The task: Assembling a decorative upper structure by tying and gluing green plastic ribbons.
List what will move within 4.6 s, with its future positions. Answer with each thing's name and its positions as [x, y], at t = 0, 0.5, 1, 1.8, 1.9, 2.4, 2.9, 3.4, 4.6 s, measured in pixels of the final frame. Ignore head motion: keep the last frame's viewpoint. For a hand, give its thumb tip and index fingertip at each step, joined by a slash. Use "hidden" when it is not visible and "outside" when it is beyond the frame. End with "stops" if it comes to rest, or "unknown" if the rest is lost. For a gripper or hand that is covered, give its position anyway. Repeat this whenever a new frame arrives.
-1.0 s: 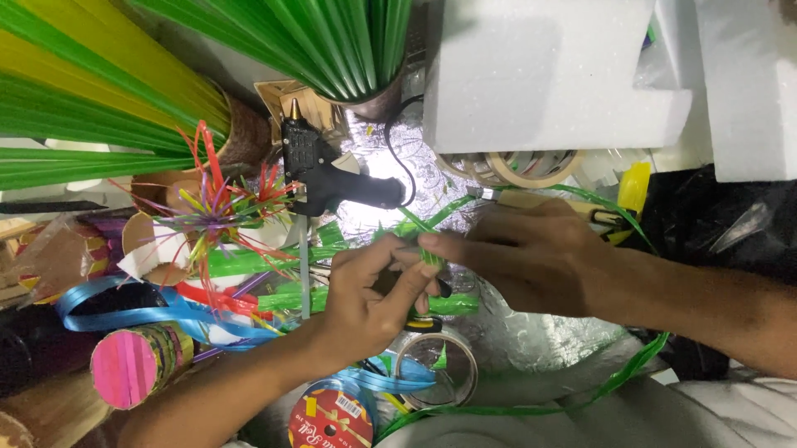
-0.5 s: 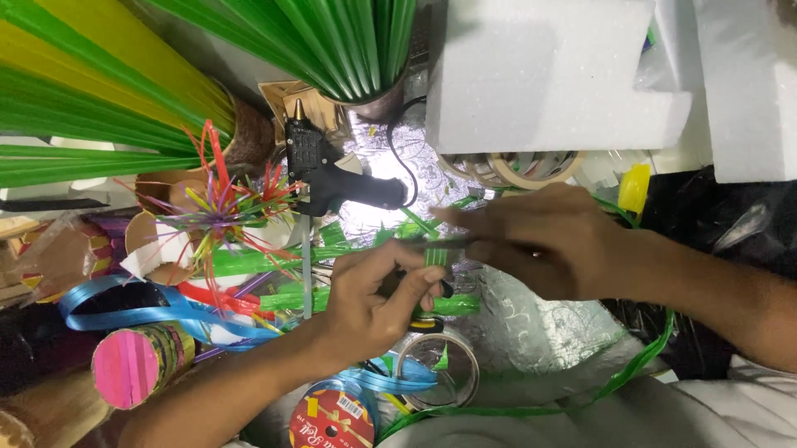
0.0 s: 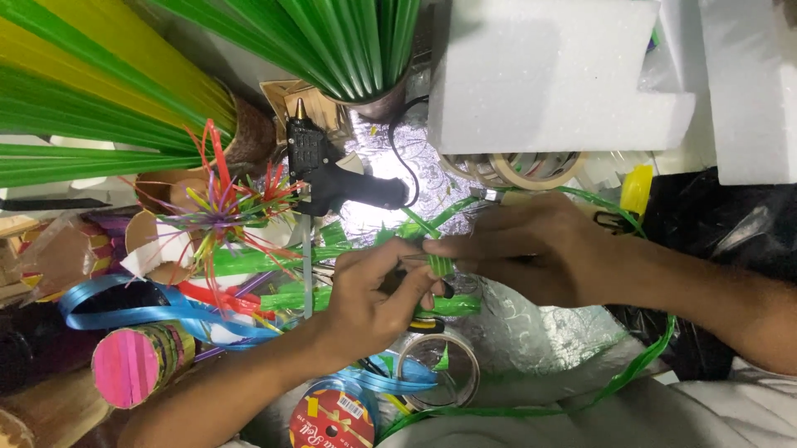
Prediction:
short green plastic ribbon piece: [440, 265] [438, 258] [440, 263] [439, 271] [436, 264] [431, 239] [436, 241] [433, 240] [437, 255]
thin dark metal blade tool: [488, 259] [483, 256] [477, 254] [475, 227] [475, 226] [484, 233] [492, 241] [485, 242] [489, 253]
left hand: [433, 269]/[433, 278] [440, 277]/[436, 289] [441, 276]/[435, 292] [445, 280]/[438, 282] [443, 267]/[436, 265] [430, 247]/[427, 239] [432, 249]/[431, 220] [436, 249]/[436, 233] [438, 257]/[430, 256]
right hand: [461, 271]/[431, 237] [470, 224]/[438, 235] [460, 267]/[429, 241] [452, 272]/[452, 262] [451, 264]/[454, 255] [454, 261]/[447, 248] [460, 254]/[434, 242] [458, 255]/[425, 225] [459, 263]/[421, 232]

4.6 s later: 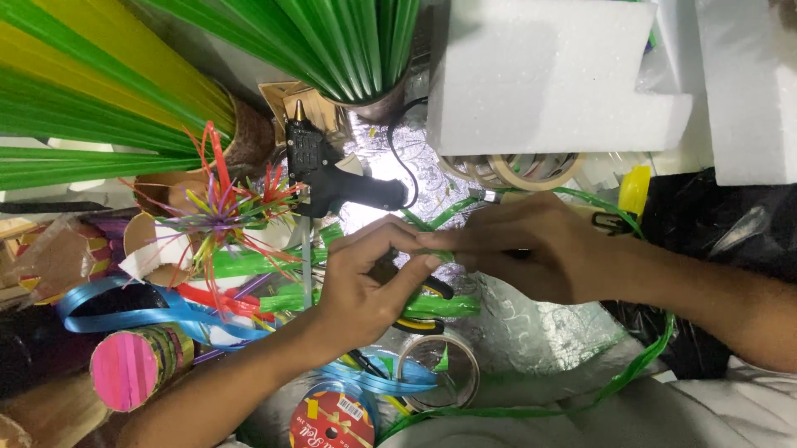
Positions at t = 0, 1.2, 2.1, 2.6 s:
short green plastic ribbon piece: [436, 255] [469, 325] [429, 258] [478, 314]
thin dark metal blade tool: [488, 253] hidden hidden [473, 189]
left hand: [437, 257]/[429, 256] [475, 330]/[465, 345] [424, 252]/[420, 262] [462, 308]/[458, 314]
right hand: [458, 263]/[420, 232] [503, 178]/[482, 168] [488, 229]/[433, 243] [475, 203]/[459, 183]

